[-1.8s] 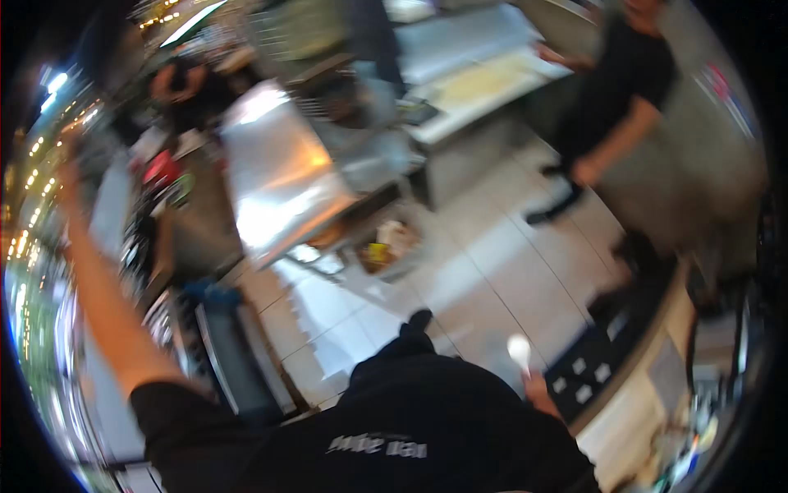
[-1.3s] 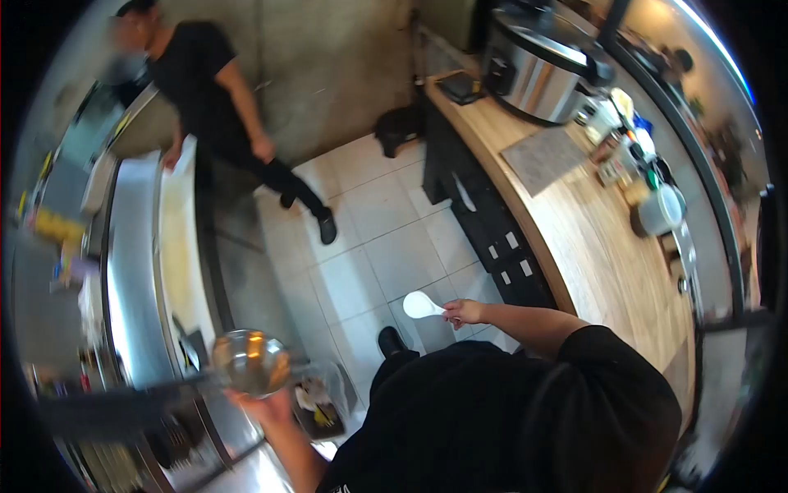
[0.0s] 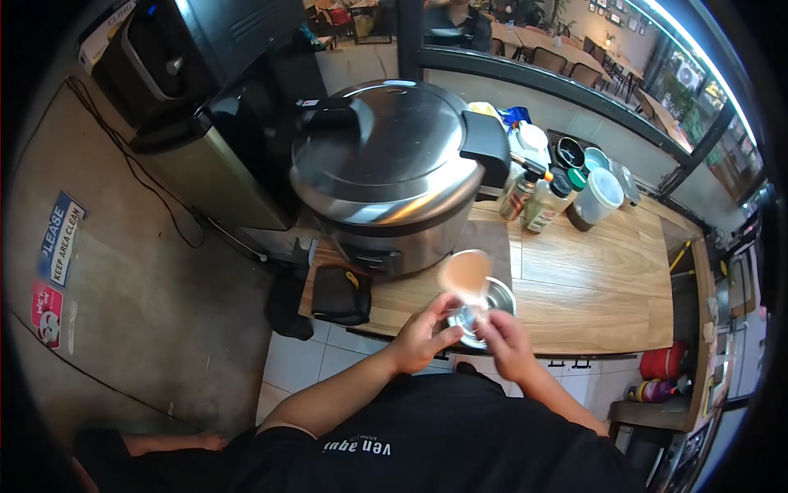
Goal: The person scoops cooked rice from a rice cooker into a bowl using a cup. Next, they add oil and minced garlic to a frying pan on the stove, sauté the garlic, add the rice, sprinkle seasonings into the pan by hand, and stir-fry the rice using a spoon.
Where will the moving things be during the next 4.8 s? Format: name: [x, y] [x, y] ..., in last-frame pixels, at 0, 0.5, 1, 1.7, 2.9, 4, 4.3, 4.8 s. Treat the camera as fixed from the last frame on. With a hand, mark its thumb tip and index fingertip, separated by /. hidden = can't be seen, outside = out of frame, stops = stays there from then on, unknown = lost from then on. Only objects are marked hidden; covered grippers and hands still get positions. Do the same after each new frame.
white rice spoon: [469, 281] [244, 293] [258, 318] [493, 287] [492, 234] [466, 199] [464, 196] [473, 196]
pink plastic cup: hidden hidden [378, 199] [378, 199] [430, 152] [447, 183] [452, 197] [443, 191]
rice cooker lid: [388, 148] [369, 162] [495, 95] [544, 169] stops
left hand: [458, 323]/[460, 291] [249, 302]/[263, 302] [262, 331]/[267, 324] [454, 298]/[461, 286] [409, 159]/[409, 157] [445, 177]/[438, 178] [447, 192]/[436, 199] [439, 183]/[430, 185]
right hand: [482, 325]/[476, 325] [312, 111]/[301, 94] [447, 45]/[456, 27] [530, 306]/[520, 284] [433, 223]/[464, 226] [420, 226]/[455, 189] [417, 226]/[448, 196] [421, 223]/[459, 182]

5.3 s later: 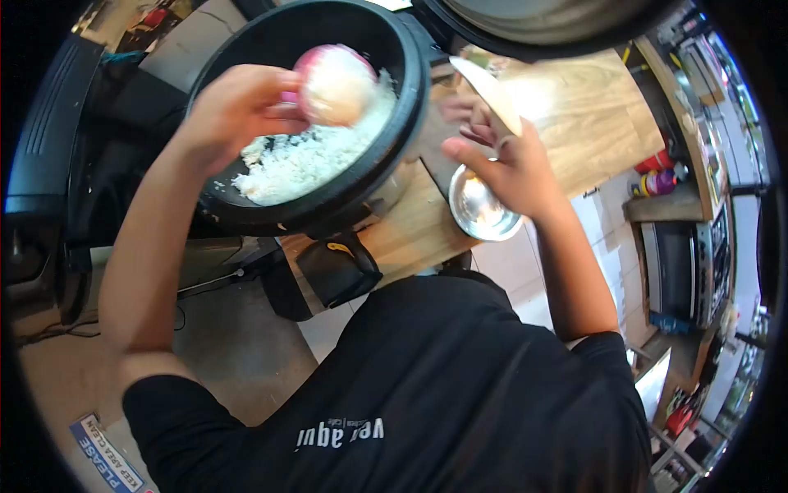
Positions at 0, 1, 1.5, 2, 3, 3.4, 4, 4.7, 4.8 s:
white rice spoon: [489, 99] [543, 188] [543, 185] [567, 182] [433, 76] [430, 85] [430, 80] [424, 78] [423, 79]
pink plastic cup: [332, 84] [514, 182] [512, 201] [519, 177] [370, 117] [349, 111] [375, 113] [368, 93] [379, 109]
left hand: [277, 72]/[304, 80] [514, 199]/[501, 202] [506, 219]/[501, 215] [477, 171]/[493, 169] [369, 123]/[353, 131] [347, 99]/[340, 118] [371, 110]/[360, 128] [366, 88]/[358, 99] [380, 97]/[374, 112]
right hand: [450, 158]/[458, 110] [522, 214]/[538, 216] [521, 213]/[535, 215] [534, 200]/[546, 211] [385, 150]/[411, 82] [387, 151]/[415, 77] [391, 151]/[408, 81] [392, 149]/[407, 85] [393, 151]/[406, 88]

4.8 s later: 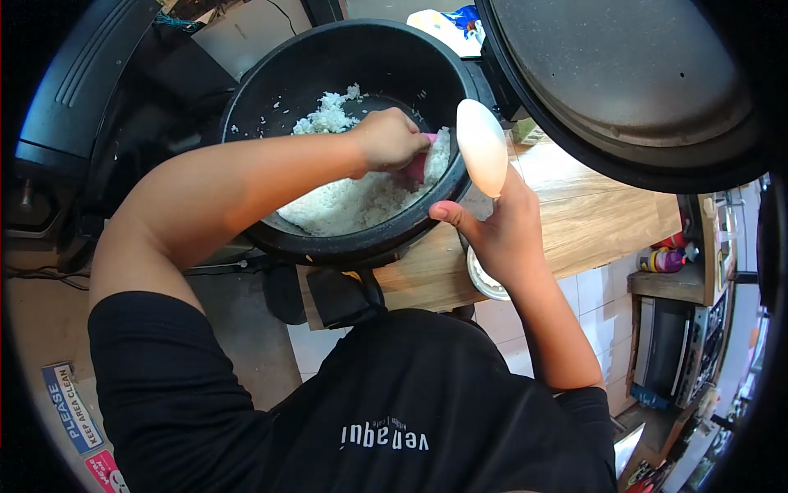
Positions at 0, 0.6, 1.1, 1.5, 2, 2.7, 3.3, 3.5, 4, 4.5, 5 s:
white rice spoon: [481, 150] [489, 152] [568, 253] [560, 263] [543, 261] [548, 275] [531, 273] [523, 271] [525, 274] [544, 267] [560, 253]
pink plastic cup: [426, 157] [402, 166] [338, 137] [454, 192] [523, 264] [526, 261] [515, 260] [509, 261] [517, 258] [532, 273] [513, 259]
left hand: [429, 144]/[419, 156] [383, 142]/[389, 161] [290, 137]/[317, 121] [438, 224]/[439, 189] [522, 282]/[509, 286] [526, 280]/[513, 285] [510, 260]/[511, 274] [510, 265]/[507, 274] [522, 277]/[508, 278] [532, 282]/[517, 288] [509, 263]/[502, 272]
right hand: [436, 215]/[463, 154] [448, 217]/[478, 157] [554, 281]/[558, 267] [541, 291]/[542, 290] [538, 289]/[536, 284] [563, 289]/[553, 293] [546, 286]/[538, 287] [536, 281]/[531, 282] [538, 283]/[536, 289] [556, 279]/[552, 290] [574, 268]/[565, 283]

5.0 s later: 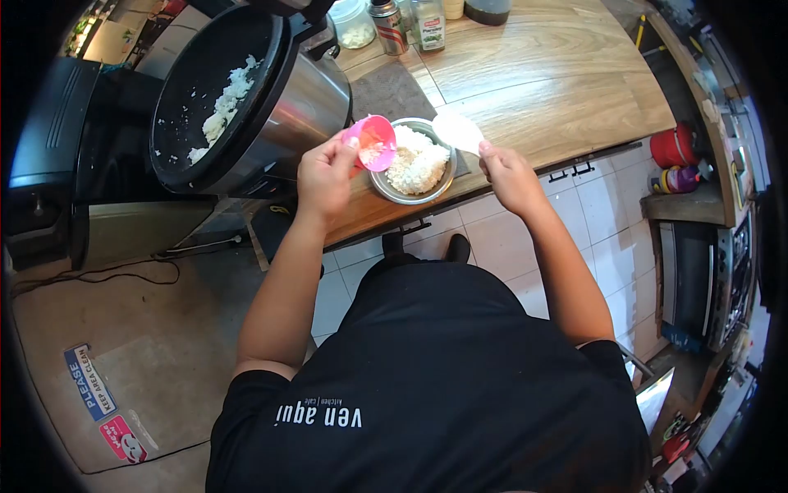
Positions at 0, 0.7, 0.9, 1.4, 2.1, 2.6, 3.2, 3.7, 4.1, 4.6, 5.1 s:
white rice spoon: [459, 133] [269, 50] [236, 57] [245, 54] [255, 53] [251, 51] [417, 79] [434, 169] [411, 164] [416, 166] [443, 138]
pink plastic cup: [371, 143] [216, 65] [216, 104] [238, 110] [247, 102] [230, 123] [160, 101] [371, 150] [381, 159] [391, 154] [366, 151]
left hand: [363, 147]/[365, 160] [208, 81]/[205, 79] [209, 112]/[202, 111] [231, 114]/[226, 119] [239, 104]/[233, 109] [225, 134]/[209, 140] [128, 121]/[151, 104] [346, 153]/[365, 149] [384, 167]/[383, 183] [400, 172]/[391, 172] [357, 159]/[357, 178]
right hand: [481, 145]/[485, 170] [251, 135]/[256, 52] [238, 135]/[238, 50] [238, 136]/[243, 55] [245, 137]/[254, 52] [244, 135]/[252, 52] [429, 119]/[422, 104] [470, 174]/[469, 177] [437, 169]/[447, 171] [424, 167]/[438, 176] [468, 153]/[472, 165]

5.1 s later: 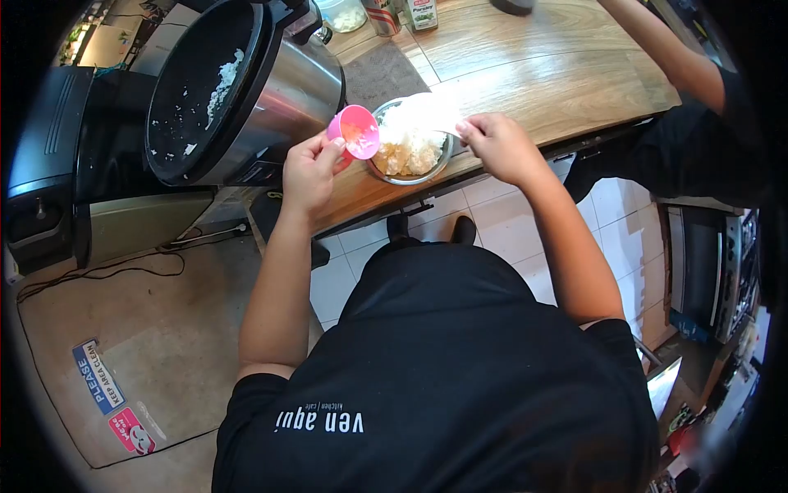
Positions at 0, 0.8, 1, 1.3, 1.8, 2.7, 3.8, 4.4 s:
white rice spoon: [433, 115] [414, 128] [397, 123] [407, 125] [402, 129] [447, 114] [245, 50] [258, 46]
pink plastic cup: [355, 132] [369, 121] [386, 119] [374, 125] [385, 127] [364, 118] [245, 92] [205, 94]
left hand: [345, 140]/[346, 159] [346, 125]/[361, 127] [358, 127]/[372, 134] [355, 134]/[357, 150] [376, 138]/[373, 150] [344, 131]/[337, 150] [252, 80]/[250, 89] [204, 84]/[209, 96]
right hand: [459, 129]/[466, 141] [448, 139]/[452, 142] [421, 132]/[427, 137] [427, 135]/[442, 141] [419, 137]/[433, 143] [474, 129]/[479, 145] [224, 133]/[247, 59] [241, 115]/[257, 59]

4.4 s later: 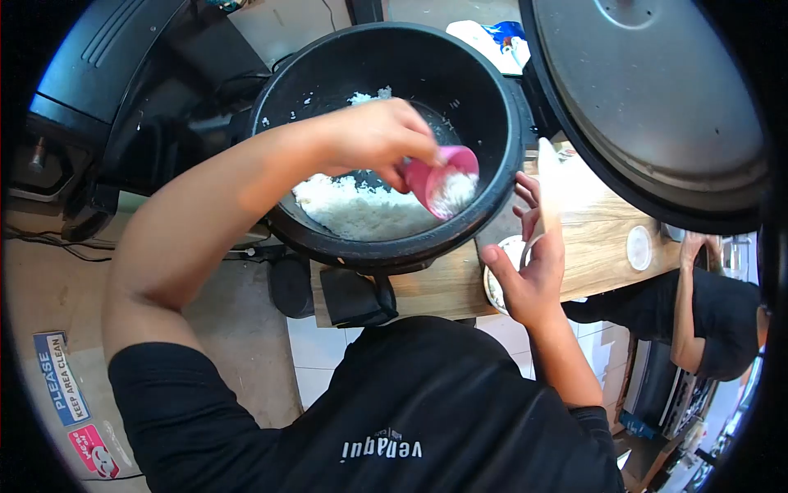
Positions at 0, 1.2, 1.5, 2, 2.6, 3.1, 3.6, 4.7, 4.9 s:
white rice spoon: [547, 191] [573, 300] [566, 293] [572, 290] [564, 299] [576, 315] [572, 302] [564, 292] [622, 325]
small steel bowl: [510, 274] [510, 274] [510, 274] [510, 274] [510, 274] [510, 274] [510, 274] [528, 294] [562, 333]
pink plastic cup: [443, 180] [553, 276] [545, 285] [529, 260] [632, 410] hidden hidden hidden hidden
rice cooker lid: [646, 105] [646, 105] [646, 105] [646, 105] hidden outside [380, 118] stops
left hand: [440, 161]/[426, 174] [545, 298]/[535, 300] [539, 296]/[524, 302] [526, 292]/[501, 309] unknown
right hand: [488, 247]/[524, 191] [575, 322]/[574, 316] [571, 316]/[569, 309] [576, 307]/[563, 308] [567, 317]/[552, 323] [579, 332]/[564, 337] [575, 322]/[556, 322] [542, 314]/[541, 309] [569, 358]/[571, 353]

